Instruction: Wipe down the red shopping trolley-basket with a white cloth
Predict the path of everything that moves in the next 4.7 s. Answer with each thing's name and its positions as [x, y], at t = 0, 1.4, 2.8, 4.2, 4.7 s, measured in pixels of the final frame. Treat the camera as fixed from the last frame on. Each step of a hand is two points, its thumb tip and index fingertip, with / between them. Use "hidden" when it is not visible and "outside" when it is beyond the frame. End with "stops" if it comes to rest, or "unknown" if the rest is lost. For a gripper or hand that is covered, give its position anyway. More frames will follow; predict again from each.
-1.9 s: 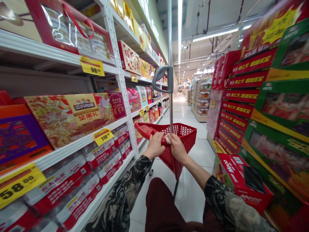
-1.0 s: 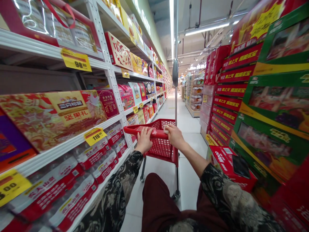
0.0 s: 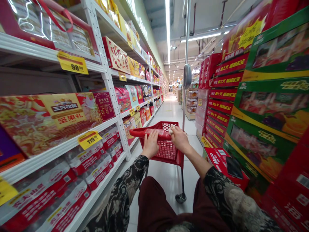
red shopping trolley-basket: [164, 140] [169, 140] [170, 140] [175, 140] [175, 138]
white cloth: [171, 131] [182, 134] [170, 128] [172, 125] [173, 125]
left hand: [155, 144]/[158, 132] [159, 144]/[158, 131] [158, 141]/[158, 131] [165, 138]/[165, 130] [164, 139]/[164, 129]
right hand: [173, 134]/[169, 129] [182, 135]/[184, 127] [173, 132]/[168, 126] [174, 130]/[170, 125] [175, 127]/[172, 123]

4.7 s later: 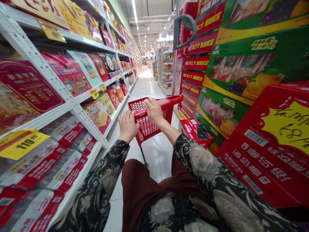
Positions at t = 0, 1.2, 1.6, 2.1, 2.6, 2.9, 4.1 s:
red shopping trolley-basket: [150, 119] [151, 104] [157, 99] [153, 100] stops
white cloth: [146, 104] [139, 102] [147, 89] [159, 99] [151, 102] [155, 101] [141, 103]
right hand: [148, 107]/[144, 102] [142, 106]/[136, 100] [152, 90]/[147, 85] [159, 97]/[158, 94] [159, 101]/[157, 97] [160, 102]/[157, 99] [158, 99]/[156, 96]

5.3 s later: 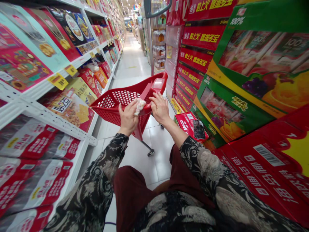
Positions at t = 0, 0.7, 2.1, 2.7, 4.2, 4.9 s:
red shopping trolley-basket: [131, 106] [128, 107] [130, 107] [129, 106] [121, 105] [121, 110]
white cloth: [140, 106] [148, 104] [149, 103] [147, 101] [148, 73] [166, 84]
left hand: [137, 111]/[141, 103] [144, 109]/[147, 101] [149, 106]/[152, 99] [145, 103]/[148, 100] [150, 72]/[151, 69] [142, 94]/[142, 88]
right hand: [151, 102]/[148, 99] [155, 101]/[156, 96] [165, 99]/[163, 93] [159, 99]/[159, 92] [148, 67]/[146, 57] [166, 94]/[164, 81]

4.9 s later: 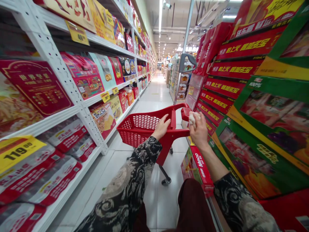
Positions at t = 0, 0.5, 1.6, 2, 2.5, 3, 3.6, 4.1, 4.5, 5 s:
red shopping trolley-basket: [151, 130] [152, 130] [154, 136] [156, 134] [156, 135] [155, 135] [154, 136] [155, 139] stops
white cloth: [192, 119] [167, 130] [170, 130] [177, 129] [186, 126] [181, 127] [169, 131] [179, 140] [177, 153] [176, 156]
left hand: [170, 121]/[170, 116] [162, 134]/[162, 129] [162, 145]/[161, 133] [163, 145]/[161, 133] [159, 145]/[156, 134] [159, 147]/[158, 135] [158, 148]/[158, 136] [157, 149]/[158, 136] [177, 158]/[178, 151] [180, 155]/[182, 153]
right hand: [190, 126]/[190, 115] [171, 134]/[166, 128] [172, 136]/[168, 128] [177, 133]/[176, 126] [185, 130]/[184, 123] [182, 133]/[180, 127] [172, 137]/[167, 132] [180, 148]/[174, 145] [184, 157]/[181, 149] [174, 165]/[174, 153]

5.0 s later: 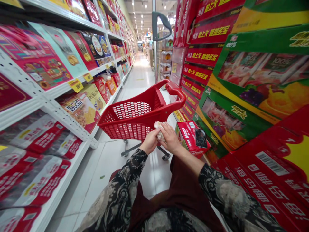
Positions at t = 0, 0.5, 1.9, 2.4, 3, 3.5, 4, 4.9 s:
white cloth: [159, 130] [161, 110] [160, 119] [165, 111] [164, 108] [157, 131] [161, 113] [156, 128]
left hand: [162, 127]/[165, 126] [148, 123]/[143, 112] [147, 128]/[144, 116] [147, 128]/[144, 117] [146, 125]/[144, 115] [146, 127]/[144, 117] stops
right hand: [159, 139]/[157, 128] [166, 113]/[159, 108] [164, 124]/[157, 120] [167, 116]/[161, 111] [166, 115]/[160, 109] [159, 135]/[154, 132] [162, 118]/[157, 114] [161, 132]/[154, 130]

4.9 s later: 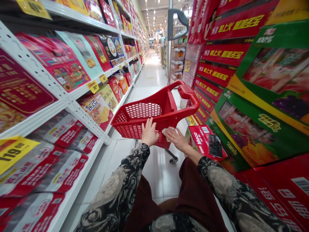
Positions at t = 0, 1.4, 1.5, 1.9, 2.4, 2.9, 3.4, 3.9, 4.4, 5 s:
white cloth: [167, 133] [167, 131] [175, 116] [178, 108] [184, 108] [177, 110] [173, 119] [154, 121] [148, 122] [135, 125]
left hand: [157, 132]/[156, 124] [156, 133]/[157, 125] [155, 131]/[155, 120] [153, 130]/[151, 118] [156, 132]/[155, 120] [158, 133]/[157, 121] [174, 124]/[173, 111] [153, 126]/[154, 118] [147, 128]/[148, 120] [133, 131]/[133, 124]
right hand: [172, 138]/[165, 135] [172, 134]/[165, 131] [180, 122]/[173, 116] [169, 118]/[167, 108] [182, 115]/[180, 106] [178, 113]/[175, 106] [175, 119]/[172, 106] [176, 117]/[174, 111] [171, 122]/[168, 116] [166, 126]/[162, 120]

